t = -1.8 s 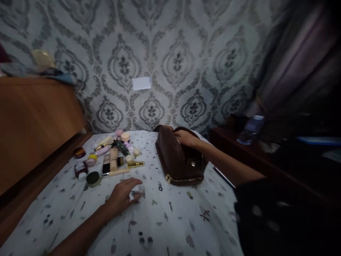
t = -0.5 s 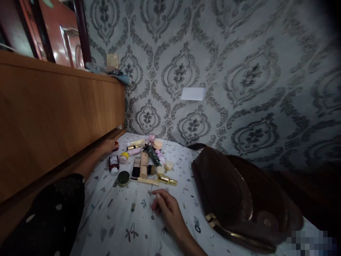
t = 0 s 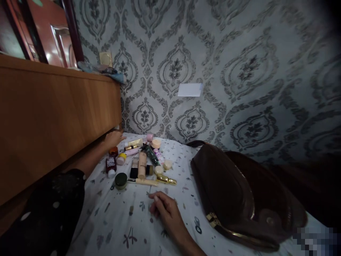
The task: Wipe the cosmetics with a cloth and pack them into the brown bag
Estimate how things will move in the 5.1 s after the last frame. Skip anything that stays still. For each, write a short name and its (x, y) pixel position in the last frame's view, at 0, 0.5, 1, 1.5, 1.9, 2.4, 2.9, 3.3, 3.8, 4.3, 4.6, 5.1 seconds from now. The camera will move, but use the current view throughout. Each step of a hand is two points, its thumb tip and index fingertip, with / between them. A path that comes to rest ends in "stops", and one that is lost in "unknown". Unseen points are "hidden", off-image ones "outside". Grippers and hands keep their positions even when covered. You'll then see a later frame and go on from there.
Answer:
white wiping cloth: hidden hidden hidden (150, 196) (147, 208) (169, 212) (155, 210) (161, 208) (154, 213) (153, 216) (155, 218) (154, 219)
round pink compact: hidden hidden (147, 132) (161, 198) (164, 204) (168, 212) (162, 212) (166, 217) (164, 215) (165, 218) (165, 220) (168, 210)
left hand: (126, 138)/(122, 140) (145, 140)/(143, 138) (151, 138)/(146, 130) (160, 211)/(161, 180) (143, 217)/(151, 210) (164, 222)/(178, 215) (152, 203)/(158, 191) (158, 214)/(167, 200) (156, 203)/(162, 194) (157, 209)/(164, 199) (159, 210)/(166, 202) (160, 204)/(161, 190)
right hand: (153, 194)/(148, 200) (157, 194)/(149, 201) (158, 194)/(150, 199) (169, 197)/(166, 185) (170, 209)/(170, 190) (164, 222)/(166, 192) (167, 220)/(163, 200) (166, 220)/(164, 209) (168, 216)/(165, 206) (166, 217)/(165, 201) (166, 219)/(164, 203) (171, 213)/(173, 204)

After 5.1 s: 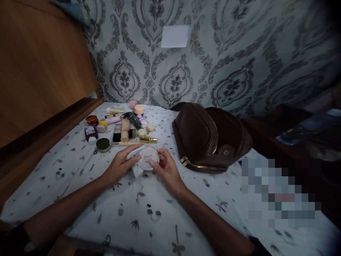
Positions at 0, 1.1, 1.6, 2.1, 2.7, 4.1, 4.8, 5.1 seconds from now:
white wiping cloth: (136, 167) (134, 170) (136, 165) (137, 160) (134, 159) (133, 161) (135, 169) (136, 168)
left hand: (141, 156)/(143, 145) (140, 159)/(144, 151) (139, 159)/(144, 148) (146, 170)/(144, 143) (145, 169)/(144, 144) (144, 174)/(143, 145) (135, 159)/(142, 144) (135, 156)/(141, 144)
right hand: (150, 160)/(153, 154) (147, 163)/(146, 153) (149, 160)/(151, 155) (153, 156)/(154, 152) (155, 155)/(152, 154) (152, 158)/(149, 155) (149, 163)/(147, 151) (152, 160)/(150, 152)

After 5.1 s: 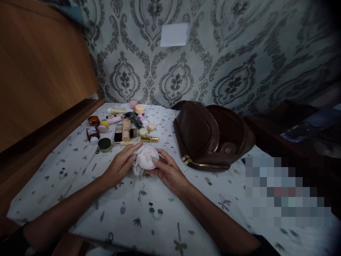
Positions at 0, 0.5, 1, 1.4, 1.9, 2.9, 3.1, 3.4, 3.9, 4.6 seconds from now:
white wiping cloth: (137, 167) (136, 164) (135, 166) (135, 166) (134, 159) (138, 169) (136, 168) (134, 167) (133, 158) (137, 165)
left hand: (136, 155)/(142, 143) (137, 155)/(141, 148) (136, 153)/(141, 148) (136, 154)/(142, 147) (146, 169)/(144, 143) (137, 152)/(142, 142) (137, 153)/(141, 144) (137, 153)/(138, 148) (144, 166)/(142, 142) (136, 153)/(141, 141)
right hand: (153, 158)/(152, 151) (152, 158)/(153, 147) (149, 163)/(153, 148) (151, 158)/(149, 152) (151, 160)/(152, 151) (157, 154)/(157, 152) (156, 155)/(156, 153) (153, 156)/(154, 156) (151, 159)/(151, 147) (157, 153)/(153, 146)

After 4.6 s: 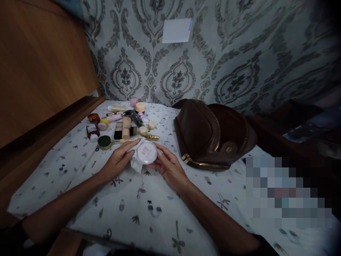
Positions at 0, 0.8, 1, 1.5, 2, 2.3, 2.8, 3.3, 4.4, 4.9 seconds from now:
white wiping cloth: (136, 163) (141, 159) (144, 156) (143, 159) (140, 158) (143, 163) (131, 153) (135, 155) (141, 157) (140, 160)
round pink compact: (147, 152) (146, 158) (147, 158) (147, 156) (147, 155) (146, 154) (141, 160) (147, 161) (150, 158) (155, 154)
left hand: (135, 151)/(141, 139) (134, 157)/(143, 150) (136, 160)/(147, 157) (137, 168)/(143, 172) (131, 159)/(139, 161) (137, 167)/(148, 167) (128, 154)/(139, 146) (132, 158)/(143, 151) (132, 160)/(147, 148) (136, 162)/(146, 146)
right hand: (157, 151)/(152, 144) (150, 157)/(148, 148) (150, 157)/(148, 148) (147, 159)/(147, 148) (148, 158)/(150, 148) (147, 159)/(149, 148) (145, 166)/(143, 155) (147, 164)/(147, 153) (157, 155)/(153, 144) (162, 150)/(160, 148)

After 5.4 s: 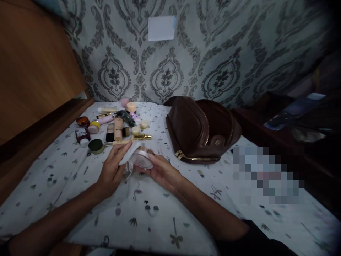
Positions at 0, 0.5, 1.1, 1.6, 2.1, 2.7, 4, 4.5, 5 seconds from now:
white wiping cloth: (129, 156) (144, 165) (129, 162) (130, 165) (135, 165) (132, 165) hidden hidden (138, 167)
round pink compact: (143, 160) (147, 150) (143, 155) (142, 154) (178, 139) hidden hidden hidden hidden
left hand: (126, 160)/(133, 142) (137, 169)/(148, 161) (133, 160)/(136, 152) (134, 162)/(137, 156) (135, 163)/(134, 156) (130, 164)/(130, 156) unknown
right hand: (148, 155)/(139, 152) (156, 144)/(142, 146) (149, 153)/(149, 146) (147, 155)/(143, 149) (185, 141)/(183, 132) (215, 107)/(210, 107) (201, 124)/(201, 118) (201, 127)/(202, 123) (198, 125)/(200, 120)

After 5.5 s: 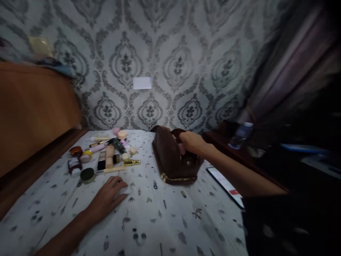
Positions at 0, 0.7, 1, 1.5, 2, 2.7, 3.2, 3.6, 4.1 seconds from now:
white wiping cloth: (122, 191) hidden hidden hidden hidden (106, 183) (117, 178) (106, 182) (98, 194)
black mascara tube: hidden hidden hidden hidden (106, 152) (127, 177) (130, 180) (123, 182) (122, 181)
left hand: (124, 193)/(127, 187) (117, 180)/(115, 186) (104, 159)/(105, 160) (108, 147)/(105, 144) (96, 149)/(94, 157) (110, 177)/(103, 185) (110, 182)/(118, 172) (110, 177)/(112, 179) (106, 169)/(104, 179)
right hand: (182, 144)/(180, 142) (124, 160)/(125, 163) (125, 157)/(127, 161) (125, 159)/(126, 163) (122, 163)/(125, 156) (129, 180)/(128, 176) (126, 182)/(128, 183) (126, 185)/(125, 184) (123, 182)/(123, 176)

